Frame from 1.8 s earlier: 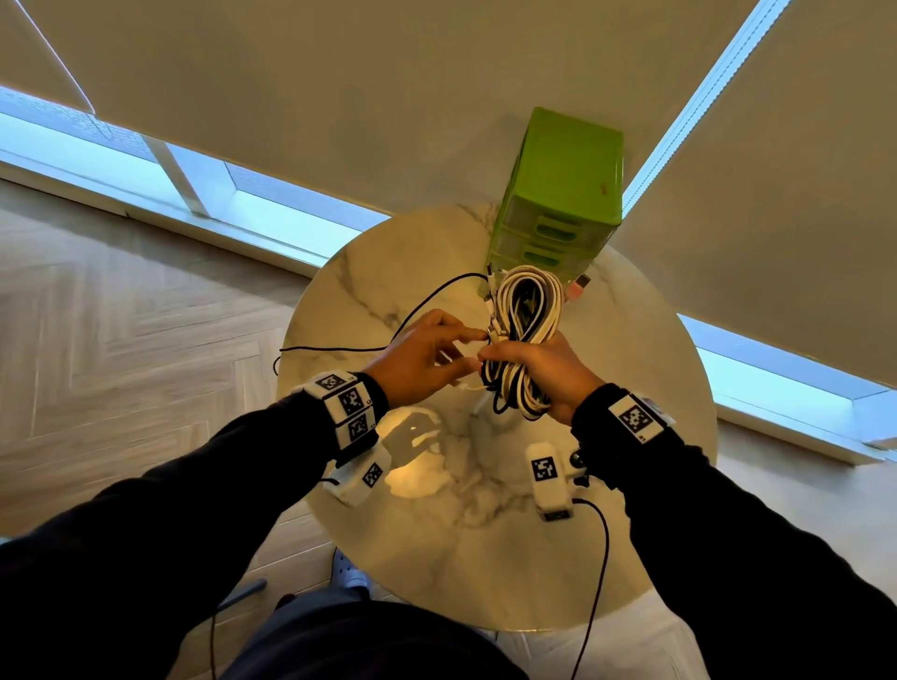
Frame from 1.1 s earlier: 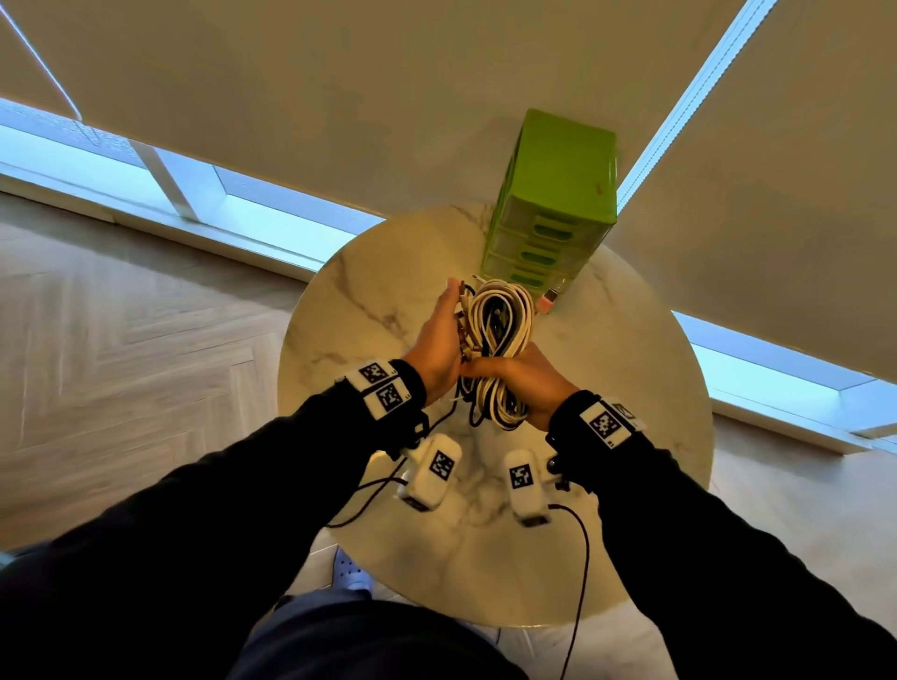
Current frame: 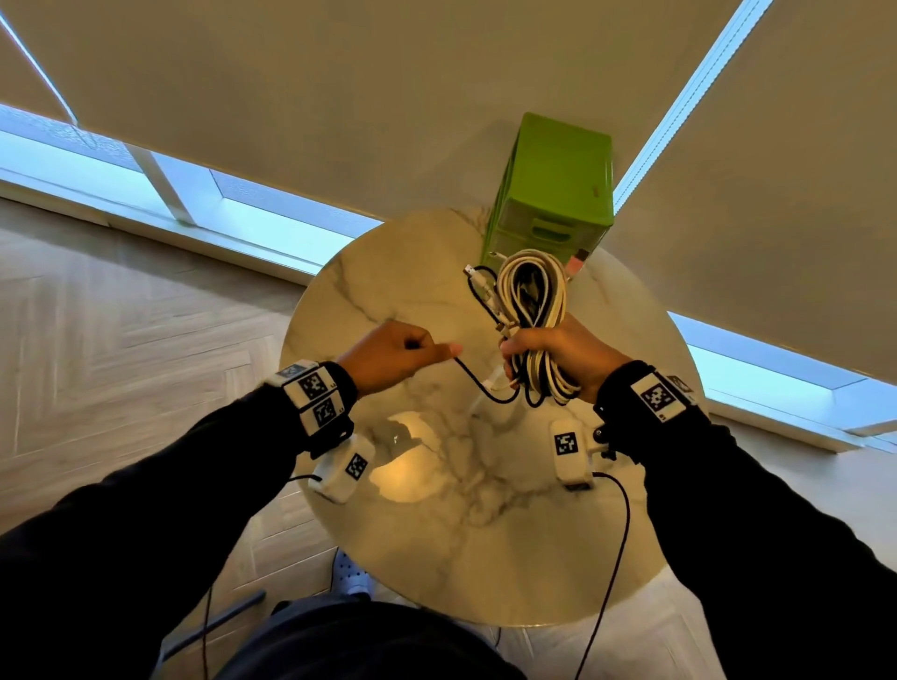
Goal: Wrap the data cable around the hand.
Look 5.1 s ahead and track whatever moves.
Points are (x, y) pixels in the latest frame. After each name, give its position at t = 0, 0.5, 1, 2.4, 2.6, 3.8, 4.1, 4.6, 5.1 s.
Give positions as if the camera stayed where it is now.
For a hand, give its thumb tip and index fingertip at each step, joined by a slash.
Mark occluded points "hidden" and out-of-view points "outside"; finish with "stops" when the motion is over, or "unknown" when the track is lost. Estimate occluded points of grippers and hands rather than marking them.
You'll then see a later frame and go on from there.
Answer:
coiled bundle of white and black data cables: (533, 325) (496, 341) (489, 344) (495, 342) (489, 343) (523, 345) (560, 338) (568, 330) (563, 349)
translucent drawer with green handle: hidden hidden hidden hidden hidden (519, 288) (519, 288) (520, 293) (503, 329)
left hand: (462, 344)/(416, 364) (439, 280)/(470, 292) (452, 289)/(475, 292) (434, 267)/(478, 281) (429, 264)/(462, 283) (522, 319)/(526, 324) (504, 296)/(516, 307) (507, 289)/(521, 296) (492, 339)/(504, 352)
right hand: (502, 347)/(503, 344) (461, 361)/(462, 324) (449, 370)/(455, 327) (466, 363)/(464, 325) (451, 365)/(456, 318) (507, 366)/(515, 332) (544, 354)/(550, 325) (554, 348)/(559, 320) (546, 364)/(550, 336)

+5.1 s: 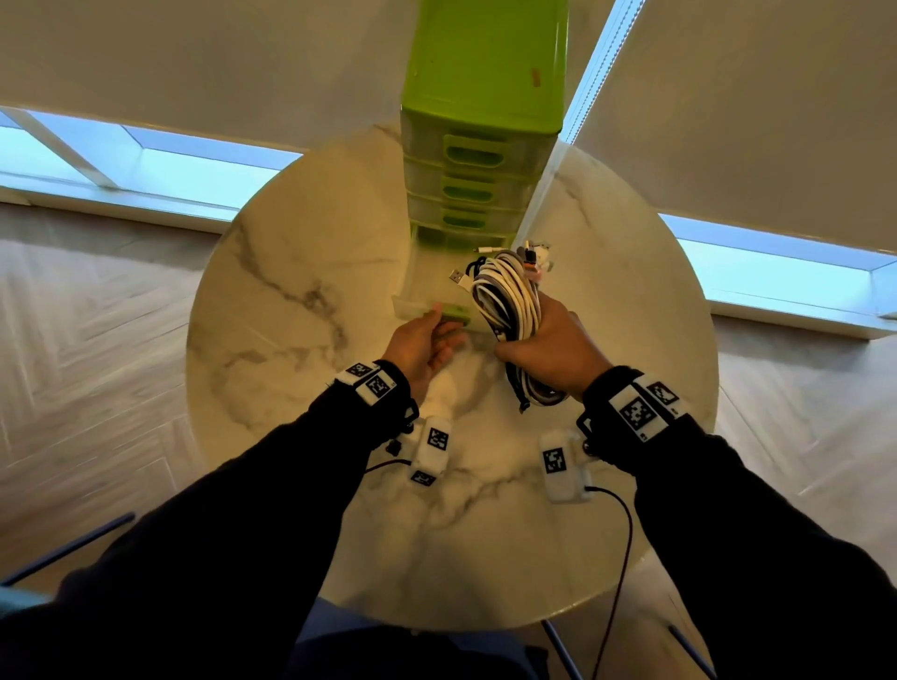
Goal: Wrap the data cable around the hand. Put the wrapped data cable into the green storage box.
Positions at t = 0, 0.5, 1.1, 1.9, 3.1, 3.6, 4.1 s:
coiled bundle of white and black data cables: (513, 320) (479, 350) (445, 305) (432, 293) (435, 301) (447, 309) (445, 307)
translucent drawer with green handle: (446, 292) (427, 327) stops
left hand: (436, 305)/(456, 316) (419, 361)/(438, 368) (386, 336)/(385, 302) (408, 279)/(407, 249) (439, 286)/(454, 257) (437, 293)/(454, 267) (436, 289)/(459, 255)
right hand: (492, 342)/(496, 303) (455, 376)/(467, 342) (432, 334)/(446, 326) (395, 290)/(422, 278) (441, 300)/(470, 259) (480, 247)/(493, 248) (468, 267)/(469, 267)

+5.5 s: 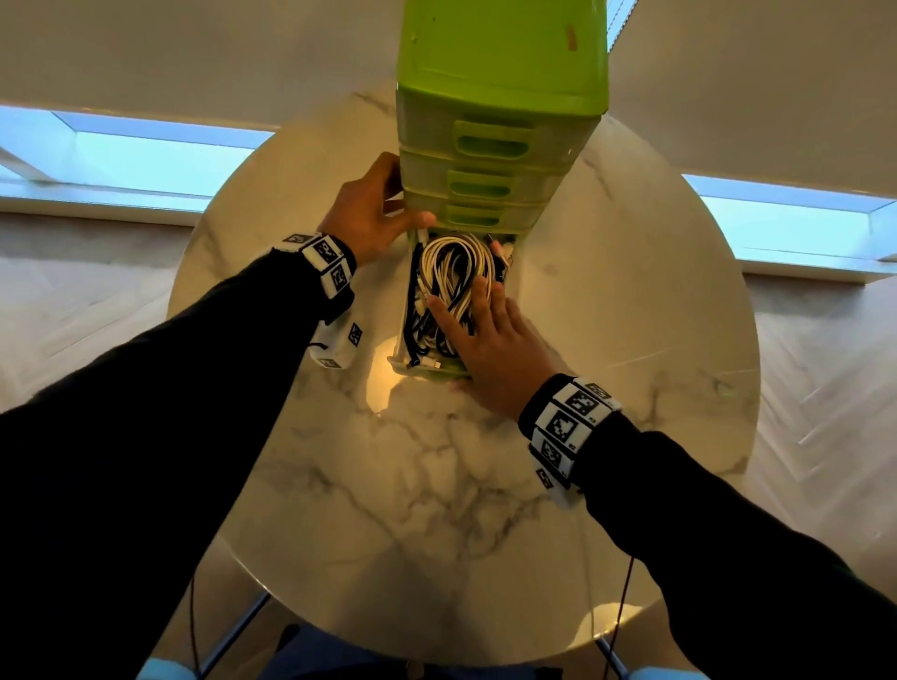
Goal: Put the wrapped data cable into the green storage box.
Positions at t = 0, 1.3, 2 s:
coiled bundle of white and black data cables: (451, 297) (466, 261) (466, 244)
translucent drawer with green handle: (446, 336) (458, 287) (467, 269)
right hand: (449, 374)/(440, 294) (497, 313)/(474, 283) (504, 294)/(481, 261)

